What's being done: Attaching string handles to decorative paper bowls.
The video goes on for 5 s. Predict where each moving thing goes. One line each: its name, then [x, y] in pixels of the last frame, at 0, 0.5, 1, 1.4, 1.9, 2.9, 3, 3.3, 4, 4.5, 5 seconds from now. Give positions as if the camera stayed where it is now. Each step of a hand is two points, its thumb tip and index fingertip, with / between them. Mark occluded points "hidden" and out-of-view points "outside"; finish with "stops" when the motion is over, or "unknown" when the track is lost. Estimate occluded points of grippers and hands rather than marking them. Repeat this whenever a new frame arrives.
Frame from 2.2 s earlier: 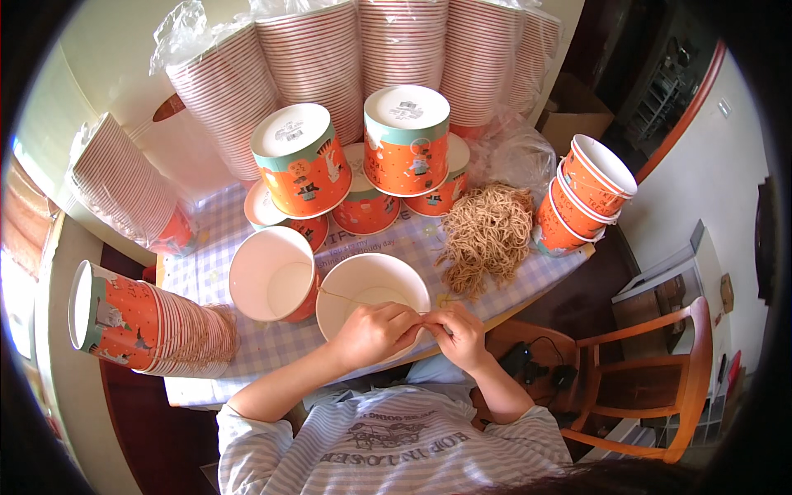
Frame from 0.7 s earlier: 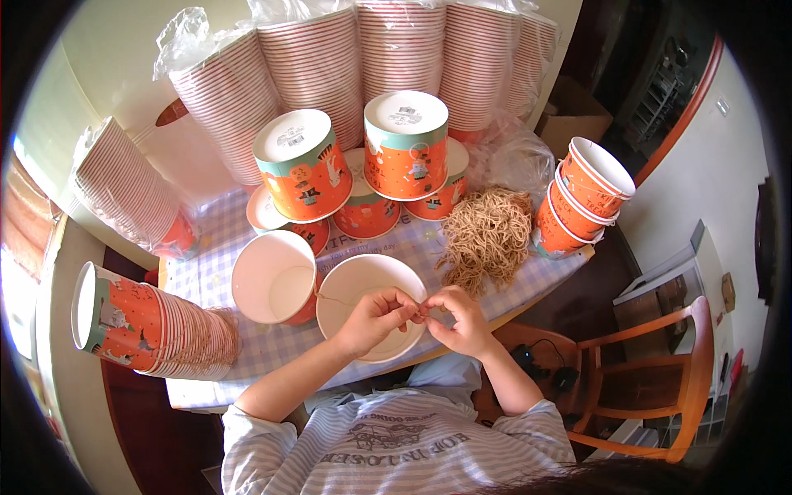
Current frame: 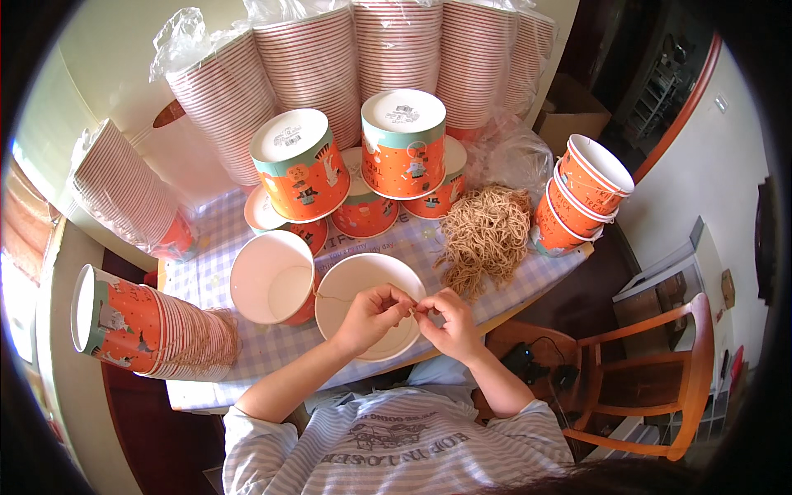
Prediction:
orange paper bowl with white interior: [370, 306] [372, 306] [374, 307] [375, 308] [377, 307] [385, 280] stops
piece of tan twine: [349, 302] [350, 301] [349, 300] [349, 299] [351, 298] [390, 302] [391, 302] [385, 303] stops
left hand: [407, 304]/[410, 305] [405, 303]/[408, 305] [402, 304]/[404, 305] [401, 303]/[402, 303] [401, 306]/[402, 304] [361, 341]/[367, 330] [360, 339]/[366, 328] [389, 358]/[394, 349] [402, 350]/[411, 348] [402, 352]/[409, 351] [407, 353]/[410, 350]
right hand: [418, 317]/[420, 309] [413, 313]/[415, 307] [412, 312]/[411, 306] [410, 312]/[409, 306] [412, 315]/[411, 311] [423, 363]/[419, 361] [420, 363]/[416, 361] [406, 366]/[400, 361] [414, 363]/[408, 360] stops

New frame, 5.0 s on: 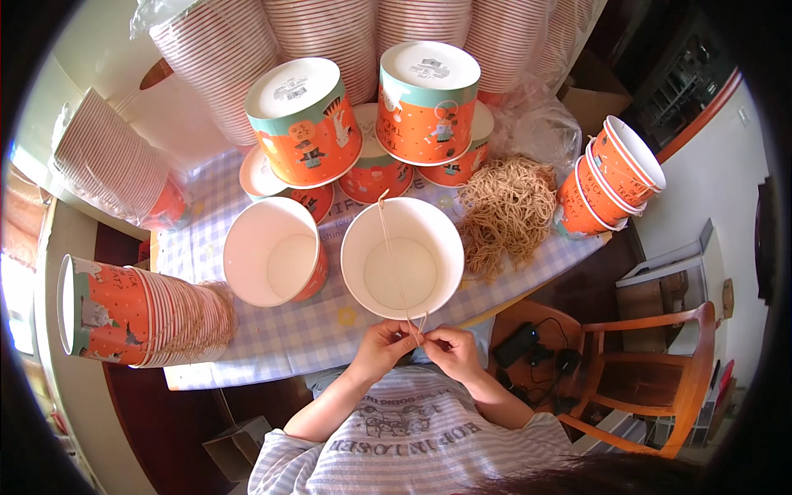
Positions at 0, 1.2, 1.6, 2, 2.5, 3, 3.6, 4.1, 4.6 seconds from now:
orange paper bowl with white interior: [402, 259] [402, 259] [402, 259] [402, 259] [402, 259] [402, 259] [381, 267] [372, 278] [379, 269]
piece of tan twine: [398, 287] [403, 286] [404, 286] [404, 286] [403, 288] [402, 290] [372, 304] [366, 302] [373, 292]
left hand: [418, 337]/[422, 334] [424, 337]/[426, 338] [421, 341]/[420, 335] [418, 338]/[423, 339] [412, 337]/[418, 343] [412, 343]/[415, 353] [410, 370]/[414, 371] [403, 363]/[399, 372] [402, 359]/[400, 362]
right hand: [422, 344]/[420, 339] [429, 345]/[436, 344] [432, 345]/[438, 347] [428, 348]/[434, 347] [420, 345]/[421, 338] [421, 332]/[419, 331] [421, 322]/[418, 320] [428, 310]/[424, 308] [402, 329]/[399, 328]

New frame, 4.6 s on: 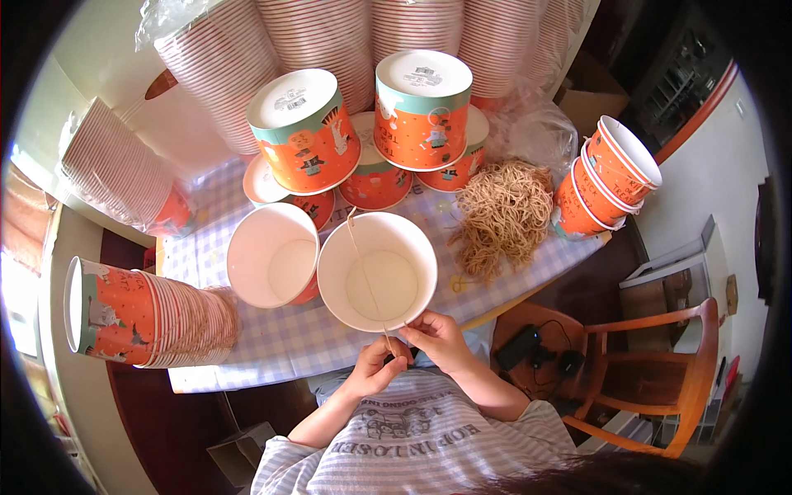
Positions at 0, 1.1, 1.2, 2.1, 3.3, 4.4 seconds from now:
orange paper bowl with white interior: [377, 272] [380, 270] [380, 269] [432, 279] [421, 258] [415, 266]
piece of tan twine: [372, 295] [373, 287] [373, 286] [437, 304] [450, 270] [439, 278]
left hand: [402, 360]/[400, 363] [409, 343]/[407, 343] [409, 344]/[408, 344] [348, 344]/[363, 345] [386, 321]/[380, 314] [381, 325]/[383, 325]
right hand: [401, 330]/[398, 329] [405, 325]/[408, 321] [405, 325]/[408, 320] [484, 254]/[484, 251] [394, 318]/[400, 308] [399, 325]/[393, 331]

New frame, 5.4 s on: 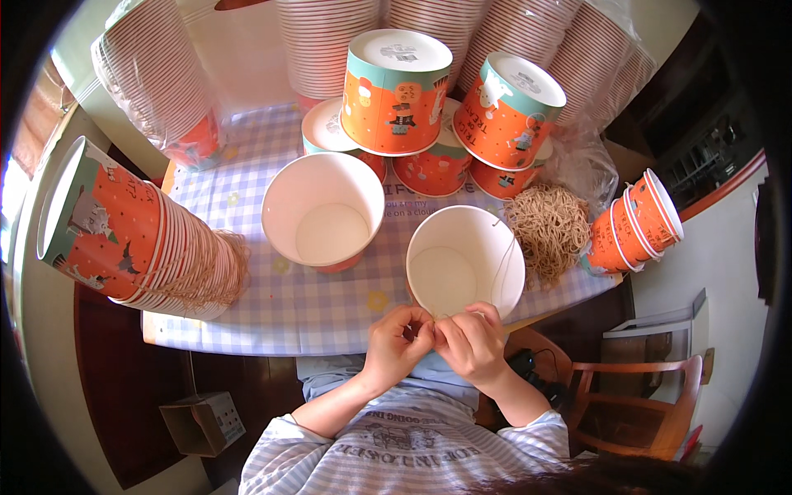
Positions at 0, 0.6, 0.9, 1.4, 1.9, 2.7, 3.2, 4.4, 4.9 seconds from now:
orange paper bowl with white interior: [465, 264] [465, 264] [466, 264] [465, 264] [465, 265] [464, 264] [474, 269] [473, 286] [471, 285]
piece of tan twine: [497, 275] [494, 275] [495, 275] [496, 276] [495, 277] [496, 279] [504, 281] [513, 297] [511, 294]
left hand: [426, 324]/[426, 322] [426, 321]/[424, 321] [424, 322]/[423, 322] [424, 321]/[423, 321] [425, 323]/[422, 320] [427, 328]/[422, 317] [432, 319]/[426, 314] [423, 327]/[417, 320] [412, 323]/[409, 318]
right hand: [438, 324]/[443, 323] [443, 327]/[446, 326] [445, 324]/[444, 325] [442, 327]/[442, 322] [442, 338]/[445, 336] [447, 323]/[449, 314] [447, 316]/[443, 310] [433, 307]/[434, 300] [430, 317]/[422, 309]

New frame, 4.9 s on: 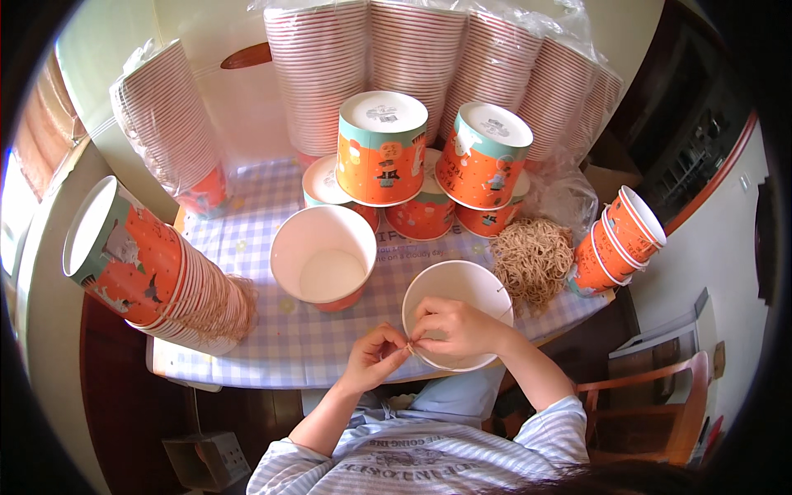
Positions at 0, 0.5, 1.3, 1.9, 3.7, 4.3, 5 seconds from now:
piece of tan twine: [495, 319] [417, 345] [414, 344] [415, 331] [411, 340] stops
left hand: [407, 351]/[404, 347] [394, 345]/[392, 340] [387, 334]/[380, 325] [414, 339]/[419, 331] [401, 343]/[393, 322] [394, 351]/[394, 348] [407, 349]/[404, 339]
right hand: [423, 345]/[415, 337] [430, 346]/[423, 342] [428, 340]/[418, 329] [425, 321]/[418, 318] [406, 344]/[411, 326] [412, 344]/[418, 325] [412, 348]/[418, 329]

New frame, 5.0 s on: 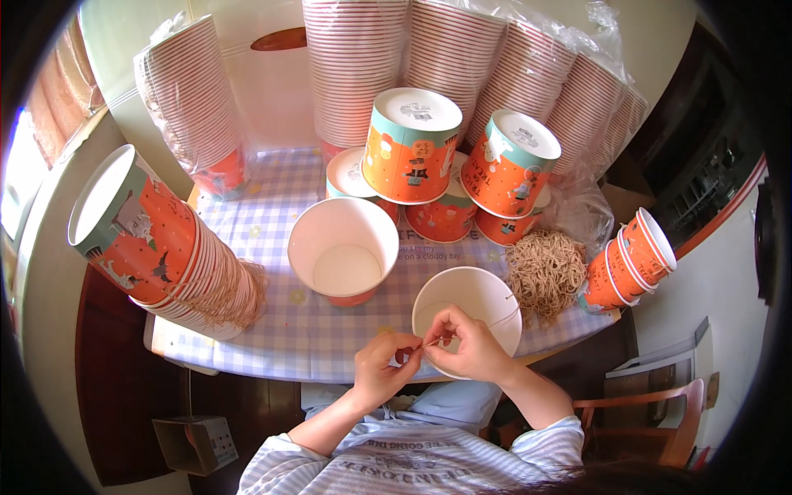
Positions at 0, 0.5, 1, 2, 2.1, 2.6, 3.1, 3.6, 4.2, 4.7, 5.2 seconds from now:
left hand: [419, 350]/[418, 340] [413, 350]/[411, 325] [410, 344]/[407, 327] [411, 351]/[411, 348] [410, 351]/[410, 348] [412, 350]/[412, 351] [415, 352]/[415, 346] [416, 352]/[417, 351] [419, 349]/[422, 350] [417, 348]/[418, 348] [416, 350]/[415, 347]
right hand: [425, 349]/[432, 331] [426, 350]/[431, 340] [421, 359]/[420, 347] [427, 350]/[429, 343] [426, 350]/[428, 344] [426, 346]/[426, 342] [425, 344]/[425, 340] [436, 351]/[434, 342] stops

